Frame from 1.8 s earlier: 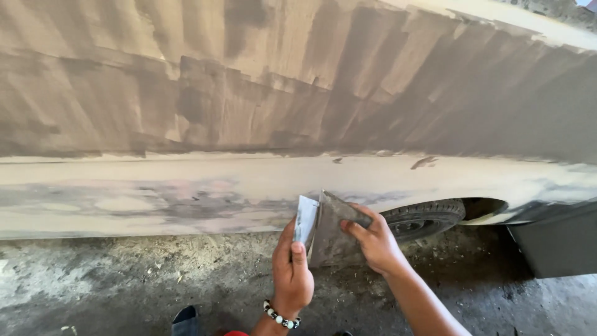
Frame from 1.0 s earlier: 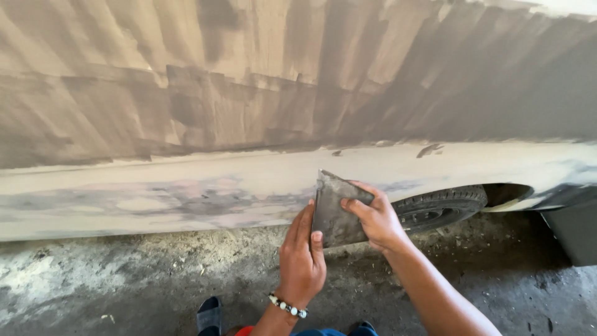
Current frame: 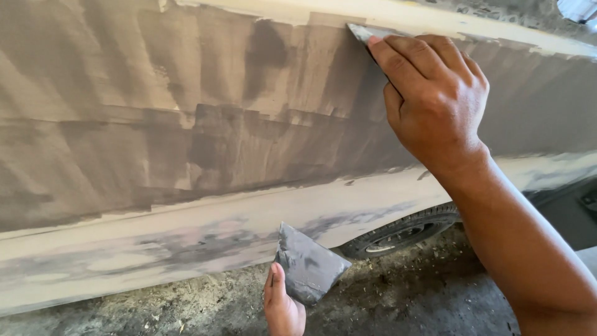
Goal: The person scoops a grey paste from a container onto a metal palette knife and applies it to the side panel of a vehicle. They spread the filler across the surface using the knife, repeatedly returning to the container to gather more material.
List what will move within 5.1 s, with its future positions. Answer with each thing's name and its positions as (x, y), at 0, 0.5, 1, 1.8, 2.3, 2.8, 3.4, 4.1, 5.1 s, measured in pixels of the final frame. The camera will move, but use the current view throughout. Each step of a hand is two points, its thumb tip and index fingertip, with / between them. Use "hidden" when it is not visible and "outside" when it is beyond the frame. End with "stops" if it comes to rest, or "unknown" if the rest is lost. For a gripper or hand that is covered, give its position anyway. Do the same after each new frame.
metal putty knife coated with grey filler: (309, 265) (310, 258) (295, 260) (289, 270) (295, 268) (296, 269) (294, 268) (303, 262) (299, 265)
metal putty knife with black grip: (366, 37) (390, 72) (360, 143) (398, 87) (436, 73) (435, 72) (425, 54) (408, 104) (392, 130)
left hand: (272, 267)/(285, 255) (271, 255)/(289, 242) (256, 260)/(277, 246) (249, 273)/(267, 256) (255, 273)/(270, 258) (255, 272)/(271, 257) (253, 270)/(271, 254) (263, 264)/(279, 248) (260, 268)/(276, 248)
right hand: (405, 66)/(377, 44) (381, 92)/(364, 75) (342, 155)/(336, 143) (420, 110)/(403, 95) (423, 93)/(414, 73) (428, 90)/(416, 70) (445, 84)/(431, 63) (391, 117)/(385, 103) (377, 145)/(372, 131)

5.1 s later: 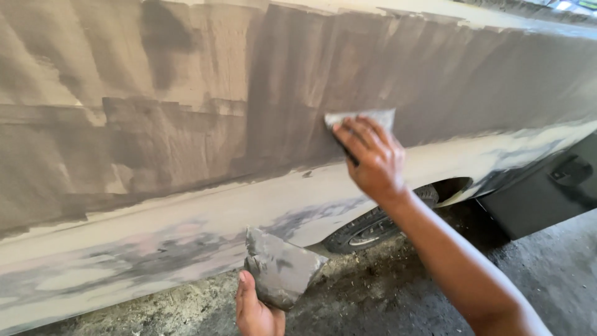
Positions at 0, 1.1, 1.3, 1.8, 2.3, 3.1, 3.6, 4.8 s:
metal putty knife coated with grey filler: (281, 267) (302, 256) (304, 251) (307, 246) (313, 252) (308, 260) (301, 265) (275, 262)
metal putty knife with black grip: (358, 124) (422, 50) (430, 47) (420, 49) (425, 69) (381, 40) (352, 150) (328, 215)
left hand: (239, 273)/(257, 252) (261, 258)/(277, 244) (265, 253)/(278, 241) (269, 248)/(282, 236) (277, 249)/(294, 237) (268, 262)/(284, 249) (261, 269)/(277, 252) (228, 274)/(248, 252)
right hand: (346, 140)/(338, 127) (430, 69)/(411, 51) (424, 67)/(407, 46) (426, 67)/(410, 51) (411, 86)/(405, 71) (407, 62)/(387, 45) (337, 164)/(327, 154) (343, 208)/(330, 194)

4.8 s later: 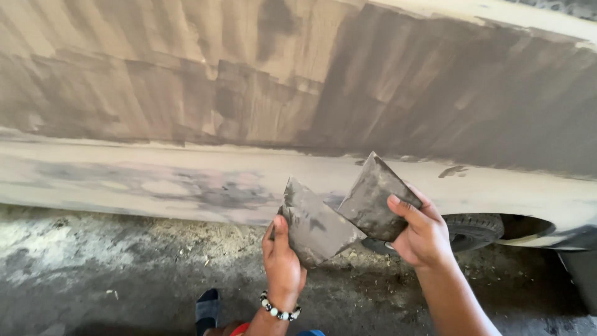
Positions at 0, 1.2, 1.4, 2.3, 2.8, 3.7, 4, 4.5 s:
metal putty knife coated with grey filler: (315, 226) (312, 218) (315, 215) (289, 237) (293, 230) (303, 237) (299, 218) (299, 219)
metal putty knife with black grip: (377, 201) (336, 239) (334, 240) (333, 216) (357, 203) (354, 245) (361, 247) (342, 228)
left hand: (275, 219)/(295, 209) (302, 235)/(309, 211) (312, 234)/(313, 212) (273, 257)/(282, 269) (267, 229)/(276, 222) (274, 226)/(284, 217) (280, 232)/(286, 238) (314, 240)/(311, 225)
right hand: (393, 199)/(385, 182) (345, 229)/(341, 211) (340, 230)/(336, 213) (340, 207)/(334, 190) (372, 208)/(369, 189) (352, 252)/(335, 233) (372, 242)/(369, 224) (350, 220)/(347, 202)

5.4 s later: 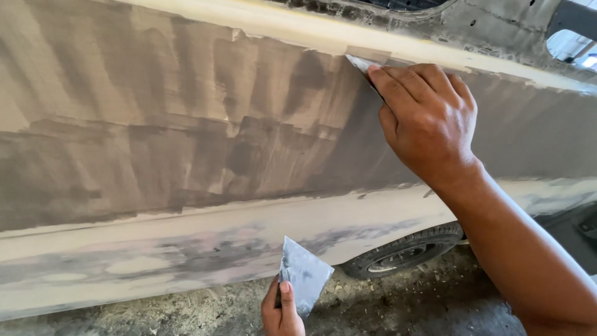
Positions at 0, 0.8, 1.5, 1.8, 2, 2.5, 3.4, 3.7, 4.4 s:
metal putty knife coated with grey filler: (302, 274) (309, 264) (284, 285) (296, 280) (296, 278) (284, 283) (294, 277) (285, 277) (286, 276)
metal putty knife with black grip: (365, 69) (370, 139) (348, 147) (356, 62) (371, 93) (333, 181) (389, 127) (339, 182) (355, 237)
left hand: (284, 280)/(289, 269) (289, 267)/(293, 258) (260, 295)/(269, 285) (272, 288)/(281, 280) (271, 286)/(279, 273) (254, 298)/(261, 286) (262, 293)/(275, 289) (249, 289)/(264, 275) (257, 282)/(267, 277)
right hand: (395, 89)/(376, 72) (355, 152)/(350, 136) (357, 160)/(343, 150) (382, 77)/(360, 63) (363, 106)/(356, 96) (326, 197)/(312, 176) (392, 125)/(389, 121) (318, 193)/(313, 180) (372, 227)/(366, 213)

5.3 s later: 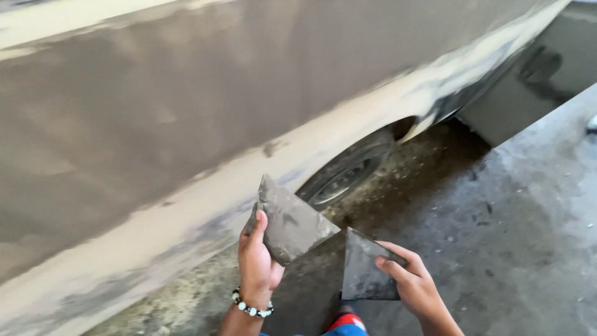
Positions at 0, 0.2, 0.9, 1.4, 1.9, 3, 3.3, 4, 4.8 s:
metal putty knife coated with grey filler: (292, 222) (322, 224) (398, 235) (359, 238) (303, 247) (312, 248) (290, 279) outside outside
metal putty knife with black grip: (369, 269) (408, 257) (443, 206) (374, 198) (335, 209) (359, 211) (326, 226) outside outside
left hand: (259, 213)/(272, 202) (290, 215)/(300, 203) (371, 226)/(377, 219) (329, 242)/(334, 229) (263, 250)/(278, 232) (270, 242)/(287, 227) (252, 290)/(265, 267) outside outside
right hand: (381, 263)/(373, 249) (419, 248)/(412, 235) (472, 191)/(452, 190) (409, 181)/(376, 190) (437, 42)/(470, 11) (354, 129)/(382, 100) (353, 221)/(323, 211) outside/(216, 331) outside

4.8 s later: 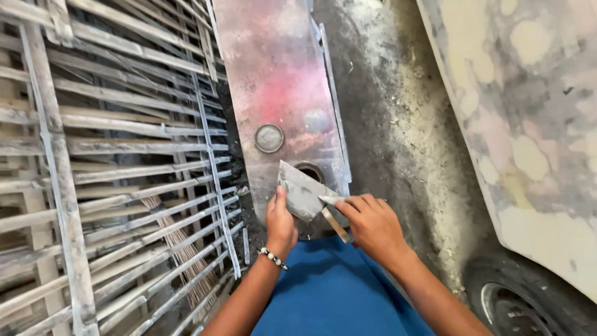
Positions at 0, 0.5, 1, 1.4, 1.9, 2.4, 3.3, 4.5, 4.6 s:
metal putty knife coated with grey filler: (302, 192) (287, 197) (286, 193) (289, 203) (298, 205) (288, 198) (293, 172) (322, 174) (324, 174)
metal putty knife with black grip: (331, 201) (310, 188) (333, 187) (349, 191) (343, 188) (346, 189) (323, 195) (322, 203) (320, 201)
left hand: (277, 188)/(294, 184) (265, 197)/(278, 195) (272, 189)/(279, 192) (270, 197)/(282, 192) (280, 201)/(291, 194) (270, 199)/(283, 189) (280, 182)/(289, 166) (299, 165)/(323, 150) (301, 167)/(325, 152)
right hand: (352, 217)/(338, 202) (318, 206)/(314, 189) (338, 184)/(339, 177) (340, 179)/(341, 171) (337, 178)/(330, 171) (332, 181)/(329, 173) (328, 194)/(324, 185) (328, 223)/(323, 199) (328, 222)/(324, 197)

